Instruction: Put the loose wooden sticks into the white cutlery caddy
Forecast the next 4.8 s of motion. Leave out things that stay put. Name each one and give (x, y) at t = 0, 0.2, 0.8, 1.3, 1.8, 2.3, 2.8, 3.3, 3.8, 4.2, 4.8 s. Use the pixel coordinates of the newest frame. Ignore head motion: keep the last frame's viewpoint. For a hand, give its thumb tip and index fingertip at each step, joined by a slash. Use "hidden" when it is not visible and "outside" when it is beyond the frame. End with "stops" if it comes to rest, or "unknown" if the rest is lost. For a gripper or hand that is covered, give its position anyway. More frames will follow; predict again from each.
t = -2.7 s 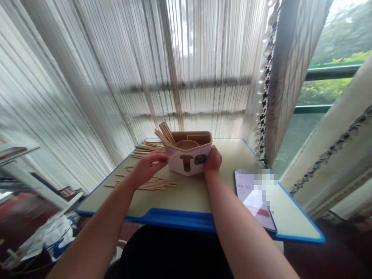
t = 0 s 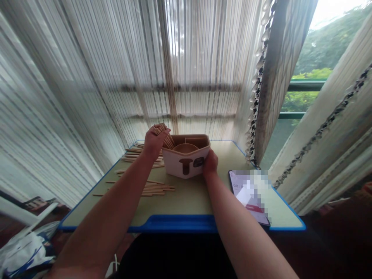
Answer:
wooden stick: hidden hidden hidden hidden hidden (127, 145) (155, 123) hidden hidden hidden hidden
left hand: (170, 131)/(168, 130) (172, 133)/(168, 128) (143, 166)/(145, 162) (146, 181)/(147, 180) (149, 184)/(148, 181) (129, 150)/(133, 143) (157, 125)/(157, 123) (150, 133)/(142, 124) (148, 171)/(150, 169) (150, 170)/(152, 167) (151, 184)/(158, 180)

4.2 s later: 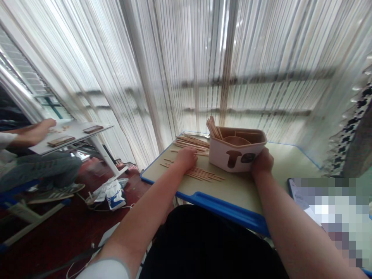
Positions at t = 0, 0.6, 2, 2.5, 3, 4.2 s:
wooden stick: hidden (198, 168) (210, 162) (217, 102) (218, 123) (221, 126)
left hand: (196, 156)/(198, 154) (197, 167)/(202, 166) (214, 162)/(222, 162) (219, 100)/(217, 92) (215, 115)/(213, 109) (218, 119)/(216, 118)

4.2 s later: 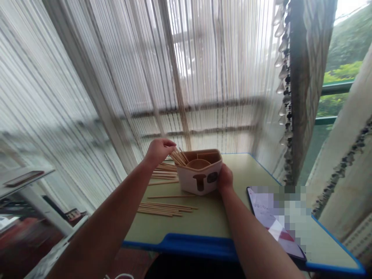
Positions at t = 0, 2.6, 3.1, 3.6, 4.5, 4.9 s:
wooden stick: (171, 197) (158, 123) (172, 143) (175, 154) hidden hidden
left hand: (177, 147)/(176, 145) (166, 129)/(168, 129) (174, 142)/(176, 141) (170, 140)/(175, 141) (160, 203)/(157, 204) (155, 200)/(151, 199)

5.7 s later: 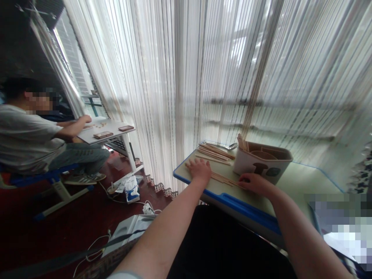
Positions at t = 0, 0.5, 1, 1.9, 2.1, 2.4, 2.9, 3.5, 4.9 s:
wooden stick: hidden hidden hidden (242, 170) (251, 171) (276, 160) (268, 127) (251, 139) (251, 139)
left hand: (208, 161)/(202, 161) (206, 160)/(200, 161) (208, 177)/(208, 165) (208, 171)/(202, 158) (210, 170)/(204, 159) (218, 168)/(213, 160) (244, 164)/(242, 148) (240, 161)/(237, 154) (238, 164)/(239, 155)
right hand: (239, 183)/(240, 184) (242, 185)/(243, 187) (242, 186)/(243, 188) (244, 172)/(239, 171) (253, 169)/(243, 166) (302, 148)/(276, 150) (272, 116)/(268, 121) (250, 136)/(248, 137) (252, 128)/(251, 128)

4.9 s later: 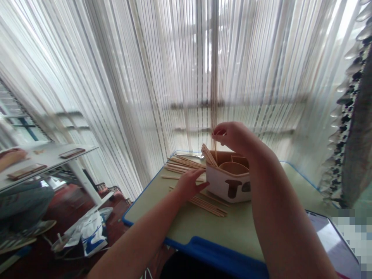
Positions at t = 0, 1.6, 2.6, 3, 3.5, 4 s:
wooden stick: hidden hidden (204, 185) (242, 165) (220, 131) (212, 142)
left hand: (208, 184)/(208, 171) (189, 167)/(190, 162) unknown
right hand: (214, 137)/(213, 137) (199, 196)/(199, 193) (208, 190)/(205, 187) (227, 176)/(227, 171) (217, 136)/(216, 139) (214, 149)/(211, 150)

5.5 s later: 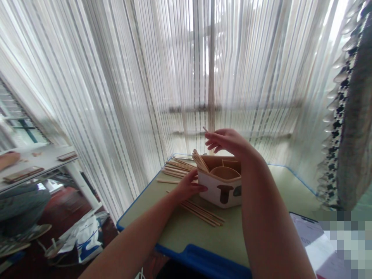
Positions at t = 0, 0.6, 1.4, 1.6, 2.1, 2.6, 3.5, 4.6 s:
wooden stick: (213, 139) (205, 155) (206, 154) (206, 154) (206, 154) (203, 154) hidden hidden
left hand: (207, 191)/(205, 172) (207, 191)/(205, 171) (207, 191)/(205, 172) (207, 191)/(205, 171) (207, 190)/(205, 172) (207, 190)/(205, 171) (188, 169)/(188, 167) (183, 167)/(186, 175)
right hand: (205, 136)/(207, 143) (203, 144)/(203, 154) (211, 129)/(206, 151) (203, 152)/(208, 158) (207, 156)/(207, 157) (200, 153)/(199, 151) (209, 212)/(206, 209) (268, 220)/(265, 218)

